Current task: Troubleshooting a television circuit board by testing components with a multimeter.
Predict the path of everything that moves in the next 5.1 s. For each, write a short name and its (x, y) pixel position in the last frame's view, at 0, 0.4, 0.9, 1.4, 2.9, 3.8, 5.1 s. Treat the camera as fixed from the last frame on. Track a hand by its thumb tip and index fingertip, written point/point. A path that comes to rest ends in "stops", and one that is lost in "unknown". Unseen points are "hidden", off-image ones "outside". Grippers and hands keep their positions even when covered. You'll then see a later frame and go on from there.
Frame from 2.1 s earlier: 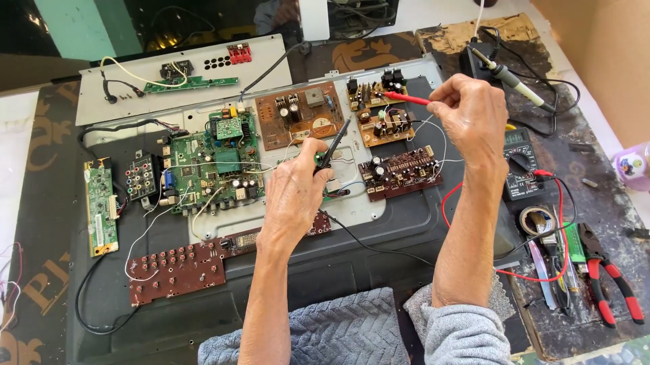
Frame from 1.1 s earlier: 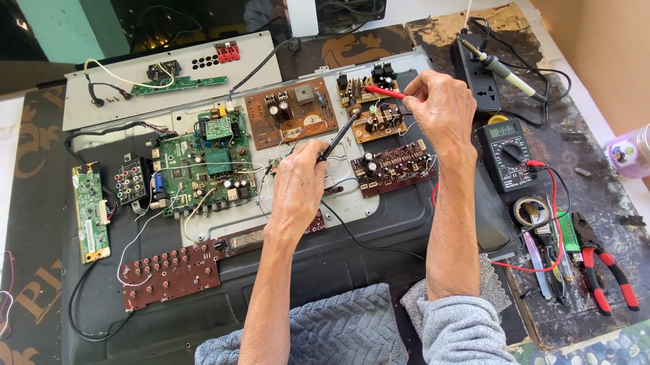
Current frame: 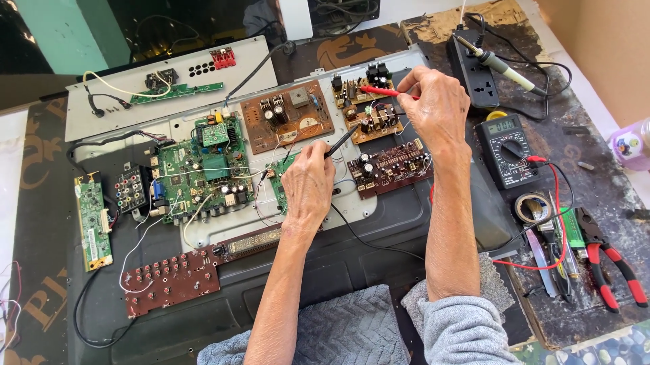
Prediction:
red multimeter probe: (384, 92) (385, 91) (384, 91) (383, 81) (385, 87) (404, 101) (403, 105)
right hand: (402, 97)/(400, 93) (404, 96)/(401, 91) (403, 97)/(398, 90) (402, 89)/(403, 84) (402, 91)/(401, 87) (430, 96)/(427, 93) (423, 94)/(421, 98)

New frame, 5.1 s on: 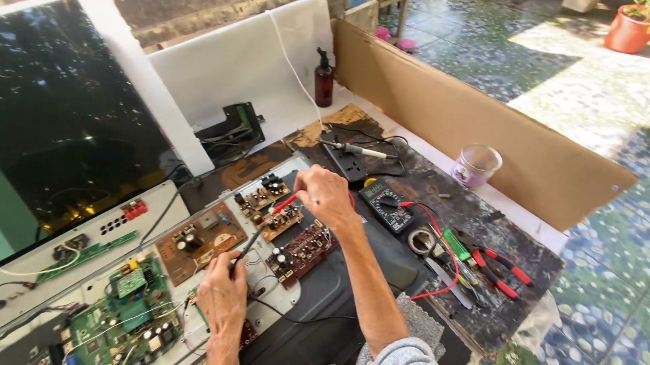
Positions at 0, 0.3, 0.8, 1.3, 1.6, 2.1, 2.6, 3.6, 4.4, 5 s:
red multimeter probe: (286, 203) (287, 203) (287, 204) (286, 205) (285, 203) (284, 202) (285, 203) (285, 203) (285, 218) (290, 223)
right hand: (298, 191)/(297, 194) (298, 191)/(298, 194) (304, 194)/(295, 196) (300, 198)/(299, 196) (300, 196)/(299, 194) (298, 195)/(298, 193) (298, 196)/(296, 195) (299, 197)/(297, 196) (298, 208)/(298, 207) (301, 212)/(300, 211)

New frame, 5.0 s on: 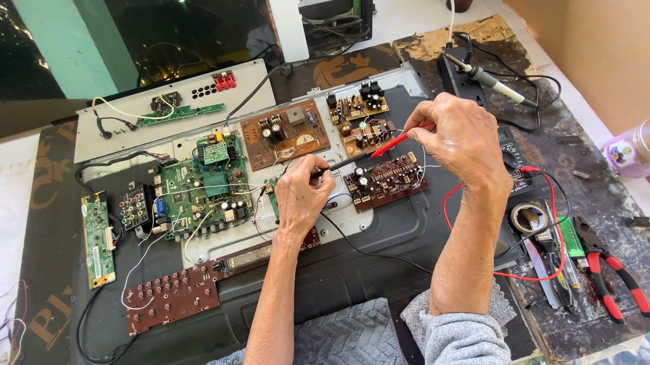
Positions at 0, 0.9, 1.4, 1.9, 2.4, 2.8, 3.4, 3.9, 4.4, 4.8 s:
red multimeter probe: (393, 144) (386, 160) (377, 161) (374, 161) (373, 159) (372, 163) (378, 161) (381, 155) stops
black multimeter probe: (342, 164) (350, 173) (348, 173) (348, 173) (348, 173) (348, 174) (344, 173) (335, 180) stops
left hand: (327, 175)/(325, 171) (336, 179)/(341, 175) (339, 178)/(342, 174) (339, 178)/(342, 175) (339, 178)/(341, 175) (340, 179)/(343, 175) (335, 182)/(335, 177) (320, 194)/(322, 187) (316, 198)/(317, 189) (316, 198)/(318, 191)
right hand: (411, 135)/(410, 133) (398, 143)/(394, 151) (387, 145)/(380, 148) (382, 147)/(373, 150) (382, 143)/(373, 148) (384, 141)/(371, 147) (382, 144)/(385, 145) (387, 139)/(385, 142) (390, 139)/(391, 140) (394, 138)/(392, 140)

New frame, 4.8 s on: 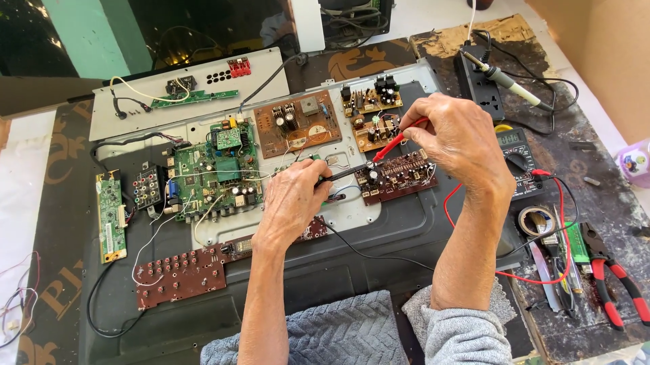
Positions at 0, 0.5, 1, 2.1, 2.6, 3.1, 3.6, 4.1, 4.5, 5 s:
red multimeter probe: (392, 144) (392, 144) (389, 144) (400, 149) (390, 147) (379, 152) (371, 158) (370, 159) (368, 159) (406, 156)
right hand: (408, 130)/(405, 132) (406, 134)/(402, 132) (401, 132)/(401, 132) (415, 136)/(414, 135) (407, 137)/(406, 133) (390, 145)/(390, 145) (378, 151)/(375, 152) (377, 150)/(374, 150) (369, 152)/(369, 152) (423, 144)/(418, 146)

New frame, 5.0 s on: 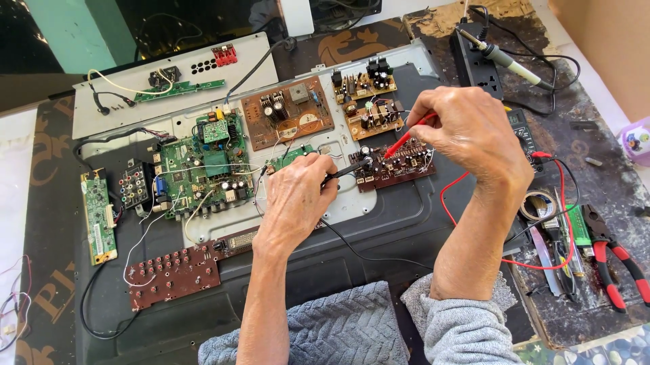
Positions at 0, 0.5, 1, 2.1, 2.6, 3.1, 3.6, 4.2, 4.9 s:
red multimeter probe: (400, 143) (391, 136) (399, 134) (405, 132) (395, 137) (405, 139) (411, 134) (395, 129) (389, 135)
black multimeter probe: (346, 170) (344, 175) (345, 174) (353, 169) (361, 169) (367, 172) (367, 172) (364, 175) (363, 177)
left hand: (329, 178)/(328, 180) (325, 185)/(325, 182) (326, 185)/(327, 183) (330, 179)/(330, 180) (341, 180)/(343, 177) (349, 182)/(351, 176) (346, 184)/(347, 177) (346, 186)/(345, 182) (343, 184)/(340, 184)
right hand: (417, 130)/(413, 132) (404, 124)/(398, 128) (416, 124)/(411, 127) (425, 119)/(416, 120) (407, 124)/(403, 125) (416, 130)/(414, 129) (422, 125)/(421, 124) (404, 121)/(401, 121) (403, 120)/(402, 126)

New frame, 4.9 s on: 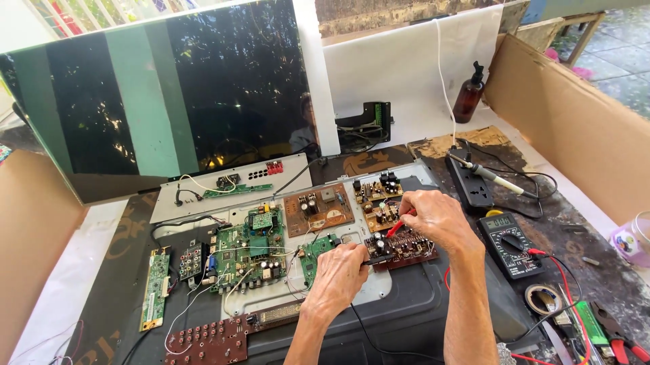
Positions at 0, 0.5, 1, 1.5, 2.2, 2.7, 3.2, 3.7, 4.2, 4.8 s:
red multimeter probe: (396, 227) (396, 227) (405, 224) (402, 224) (393, 228) (392, 228) (393, 228) (394, 226) (420, 224) (428, 228)
right hand: (406, 215)/(406, 220) (406, 217)/(404, 219) (410, 219)/(409, 218) (410, 220)/(409, 219) (403, 220)/(402, 224) (400, 221)/(400, 225) (401, 218)/(400, 224) (399, 221)/(401, 220) (429, 220)/(429, 219) (436, 222)/(433, 222)

